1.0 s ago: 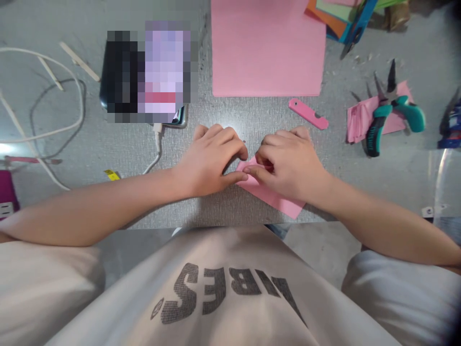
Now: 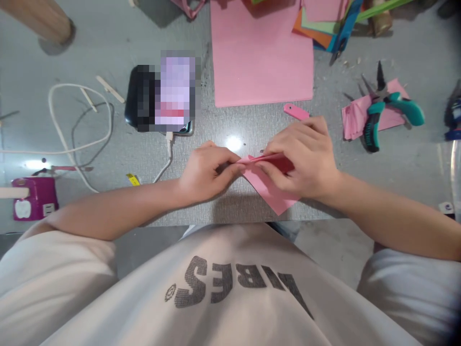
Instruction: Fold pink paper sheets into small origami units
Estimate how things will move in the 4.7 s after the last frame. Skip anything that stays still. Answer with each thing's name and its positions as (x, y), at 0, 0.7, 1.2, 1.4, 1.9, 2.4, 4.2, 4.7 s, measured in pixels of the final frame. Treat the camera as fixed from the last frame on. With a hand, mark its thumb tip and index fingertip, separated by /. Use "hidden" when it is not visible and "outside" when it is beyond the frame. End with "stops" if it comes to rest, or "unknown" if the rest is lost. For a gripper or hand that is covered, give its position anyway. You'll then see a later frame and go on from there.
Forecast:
folded pink paper: (272, 180) (267, 183) (265, 185) (261, 188) (258, 188) (257, 184) (266, 158) (264, 175)
left hand: (247, 166)/(241, 170) (247, 155)/(246, 161) (247, 157)/(249, 159) (248, 159)/(248, 161) (249, 157)/(247, 159) (247, 155)/(243, 154) (235, 140)/(228, 157) (245, 166)/(241, 151)
right hand: (255, 159)/(262, 160) (256, 158)/(261, 166) (252, 161)/(262, 170) (248, 162)/(264, 174) (246, 162)/(264, 174) (254, 164)/(257, 173) (273, 151)/(291, 155) (267, 165)/(295, 165)

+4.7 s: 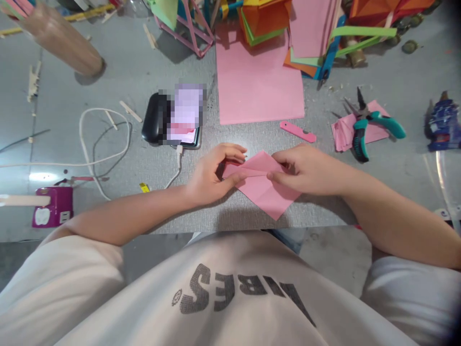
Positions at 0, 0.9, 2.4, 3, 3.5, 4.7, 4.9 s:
folded pink paper: (264, 184) (260, 170) (255, 161) (250, 162) stops
left hand: (247, 176)/(243, 162) (232, 169)/(232, 163) (239, 219)/(259, 184) (241, 219)/(259, 182) (240, 218)/(260, 184) (240, 177)/(245, 161) (239, 175)/(244, 159)
right hand: (267, 175)/(291, 175) (272, 158)/(289, 163) (265, 187)/(284, 187) (266, 189)/(284, 188) (263, 183)/(270, 188) (259, 178)/(264, 180) (261, 176)/(272, 179)

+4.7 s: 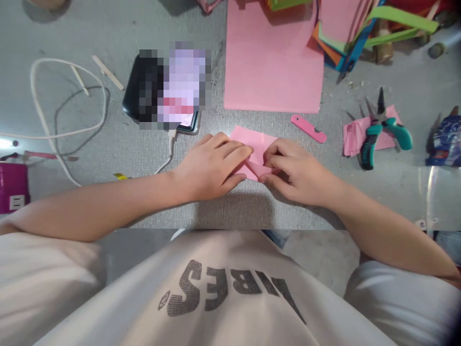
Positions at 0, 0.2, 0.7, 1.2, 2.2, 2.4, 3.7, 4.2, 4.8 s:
folded pink paper: (254, 154) (254, 153) (254, 151) (256, 152) (255, 152) (253, 152) (261, 156) (258, 164) (252, 165)
left hand: (241, 172)/(248, 155) (240, 170)/(248, 152) (237, 177)/(259, 167) (233, 182)/(255, 156) (243, 204)/(259, 181) (243, 204)/(259, 182) (247, 159)/(225, 143) (238, 173)/(228, 171) (242, 190)/(232, 181)
right hand: (262, 176)/(267, 178) (263, 173)/(274, 178) (262, 173)/(274, 177) (265, 174)/(274, 169) (285, 172)/(261, 174) (280, 161)/(258, 154) (281, 177)/(272, 126) (270, 162)/(265, 164) (262, 190)/(242, 191)

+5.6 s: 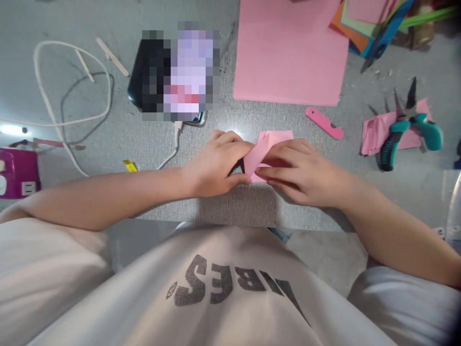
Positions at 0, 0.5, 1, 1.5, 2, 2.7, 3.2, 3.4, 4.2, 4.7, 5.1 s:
left hand: (253, 177)/(250, 164) (250, 175)/(250, 160) (249, 179)/(252, 179) (245, 171)/(250, 173) (252, 176)/(243, 172) (248, 176)/(251, 165) (250, 173)/(253, 161) (248, 173)/(254, 158) (246, 176)/(240, 175) (244, 180)/(239, 178) (241, 179)/(233, 177)
right hand: (270, 178)/(257, 177) (273, 177)/(262, 176) (268, 180)/(258, 175) (269, 167)/(268, 171) (267, 168)/(269, 171) (272, 182)/(257, 177) (271, 180)/(256, 173) (268, 179)/(261, 177) (262, 181)/(256, 183) (263, 184)/(246, 189) (266, 183)/(245, 180)

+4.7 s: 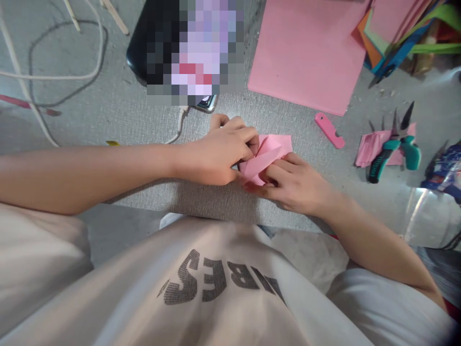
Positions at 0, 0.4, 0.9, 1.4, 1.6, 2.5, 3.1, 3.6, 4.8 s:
folded pink paper: (264, 158) (264, 157) (266, 157) (266, 157) (264, 171) (272, 179) (272, 179) (273, 179) (275, 178)
left hand: (246, 176)/(240, 174) (243, 175)/(235, 172) (252, 170)/(245, 171) (258, 173)/(251, 163) (249, 174)/(250, 173) (247, 174)/(252, 175) (255, 181)/(271, 162) (258, 175)/(274, 160) (256, 180)/(276, 157)
right hand: (263, 182)/(246, 185) (267, 182)/(246, 176) (265, 184)/(248, 177) (267, 173)/(263, 166) (272, 176)/(270, 178) (275, 162)/(275, 155) (283, 168)/(287, 176) (287, 169)/(294, 177) (281, 165)/(275, 167)

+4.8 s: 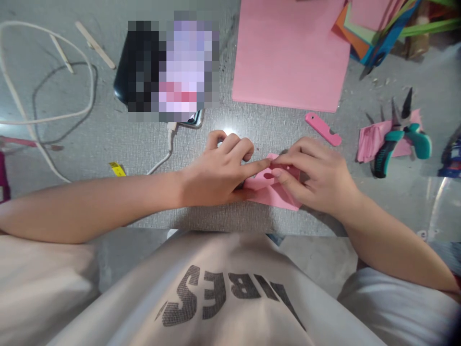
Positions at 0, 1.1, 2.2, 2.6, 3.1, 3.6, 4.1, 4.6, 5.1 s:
folded pink paper: (272, 185) (266, 189) (271, 194) (273, 195) (270, 194) (269, 190) (276, 193) (268, 200) (280, 189)
left hand: (253, 188)/(271, 162) (242, 202)/(231, 200) (258, 196)/(259, 166) (251, 187)/(256, 189) (255, 188)/(259, 181) (257, 189)/(253, 177) (251, 195)/(258, 178) (247, 194)/(281, 188) (252, 191)/(271, 187)
right hand: (275, 172)/(270, 173) (258, 175)/(274, 184) (268, 184)/(274, 176) (265, 195)/(277, 190) (269, 192)/(270, 185) (268, 187)/(269, 179) (278, 191)/(276, 180) (287, 218)/(286, 226) (274, 197)/(297, 165)

